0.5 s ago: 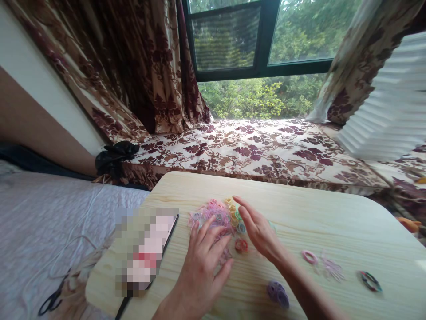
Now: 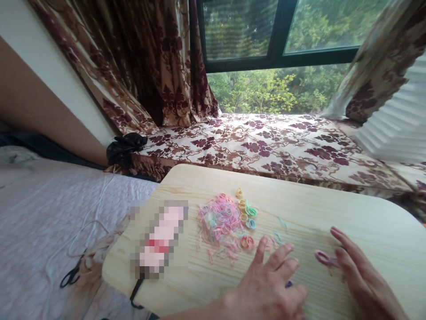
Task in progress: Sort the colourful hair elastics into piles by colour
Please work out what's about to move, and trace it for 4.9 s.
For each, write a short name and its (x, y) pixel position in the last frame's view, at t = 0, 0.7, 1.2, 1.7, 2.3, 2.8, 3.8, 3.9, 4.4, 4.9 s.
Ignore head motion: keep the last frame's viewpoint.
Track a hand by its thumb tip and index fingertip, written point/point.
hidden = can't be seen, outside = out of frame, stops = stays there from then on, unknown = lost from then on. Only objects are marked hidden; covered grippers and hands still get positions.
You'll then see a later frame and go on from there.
bunch of purple hair ties: (289, 285) (228, 248) (232, 247) (232, 247) (232, 247) hidden hidden hidden hidden hidden
left hand: (308, 317)/(299, 292) (231, 259)/(232, 241) (228, 260)/(232, 245) (229, 250)/(237, 246) (219, 236)/(225, 223) (214, 245)/(219, 227) (220, 230)/(226, 230) (217, 227)/(224, 229) (217, 228)/(225, 229) (214, 233)/(217, 223)
right hand: (335, 249)/(327, 231) (259, 199)/(256, 192) unknown

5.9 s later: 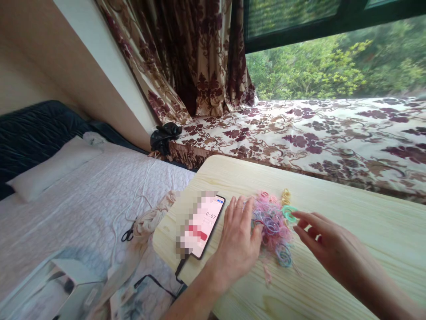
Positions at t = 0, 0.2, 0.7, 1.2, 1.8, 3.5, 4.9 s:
yellow hair tie: hidden hidden (297, 216) (288, 222) (298, 217) stops
left hand: (257, 225)/(252, 199) (260, 228)/(254, 201) (256, 237)/(254, 210) (253, 243)/(263, 228) (261, 246)/(271, 230) (267, 258)/(273, 241) (257, 246)/(268, 237)
right hand: (295, 223)/(287, 216) (297, 225)/(292, 218) (301, 222)/(294, 222) (287, 222)/(283, 227) (316, 230)/(311, 239) (304, 252)/(304, 248) (304, 268)/(309, 288)

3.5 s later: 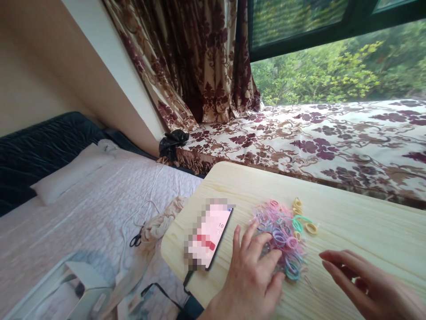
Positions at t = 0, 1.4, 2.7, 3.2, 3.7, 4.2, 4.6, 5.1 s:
thin pale lilac elastic: hidden (310, 284) outside stops
thin pink elastic: hidden (280, 294) (280, 294) (280, 294) (280, 294) (292, 286) (310, 287) (342, 300)
left hand: (278, 273)/(284, 255) (267, 259)/(279, 250) (289, 265)/(304, 256) (280, 256)/(290, 249) (254, 256)/(266, 246) (258, 259)/(268, 249) (274, 273)/(291, 263) (287, 275)/(304, 267)
right hand: (319, 268)/(318, 263) (320, 287)/(326, 310) outside outside (287, 306)/(285, 313) (298, 294)/(288, 296) (314, 292)/(305, 289) (347, 303)/(335, 301)

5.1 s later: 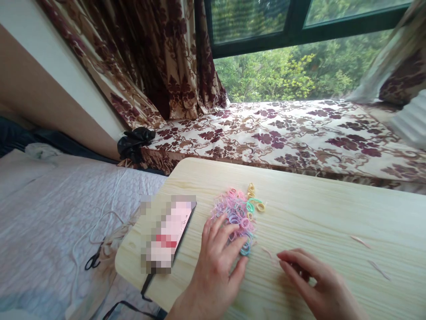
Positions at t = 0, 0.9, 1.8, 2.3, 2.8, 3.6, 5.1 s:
thin pink elastic: (277, 259) (389, 274) (369, 247) (363, 240) stops
thin pale pink elastic: (267, 252) (267, 252) (267, 252) (267, 252) (267, 254) (396, 295) (386, 255)
left hand: (237, 251)/(249, 240) (264, 259)/(279, 251) (256, 252)/(269, 243) (230, 247)/(241, 236) (227, 250)/(238, 238) (245, 250)/(257, 243) (247, 249)/(257, 240)
right hand: (280, 260)/(274, 261) (403, 280)/(390, 274) (389, 255)/(364, 245) (306, 271)/(301, 273) (273, 255)/(275, 270) (395, 298)/(394, 307) (392, 253)/(383, 259)

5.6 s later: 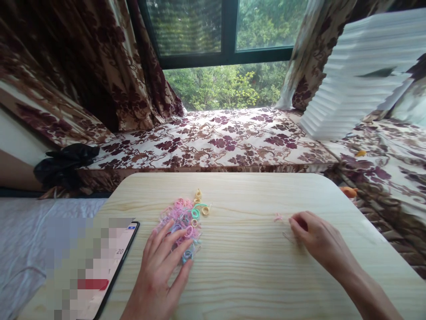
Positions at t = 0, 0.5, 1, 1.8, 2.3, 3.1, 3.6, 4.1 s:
thin pale pink elastic: (289, 222) (286, 234) stops
yellow hair tie: (198, 194) (198, 194) (198, 194) (198, 194) (199, 190) (211, 194) (285, 195) hidden
left hand: (183, 255)/(192, 242) (178, 251)/(188, 238) (158, 261)/(168, 245) (154, 267)/(161, 249) (151, 269)/(159, 252) (162, 263)/(168, 245) (173, 258)/(181, 243) (170, 258)/(178, 243)
right hand: (291, 218)/(295, 229) (299, 239)/(300, 247) unknown

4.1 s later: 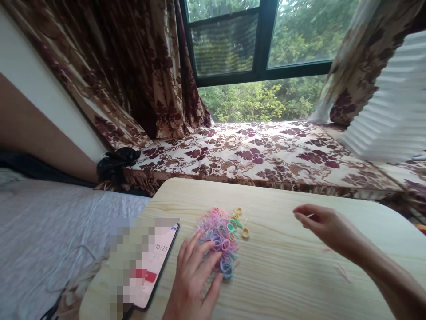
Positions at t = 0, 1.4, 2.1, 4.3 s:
yellow hair tie: (246, 233) (353, 237) (346, 235) hidden
yellow hair tie: (238, 212) (238, 212) (238, 212) (325, 234)
right hand: (296, 214)/(293, 218) (353, 231)/(352, 241) (337, 220)/(337, 225) (321, 227)/(326, 240)

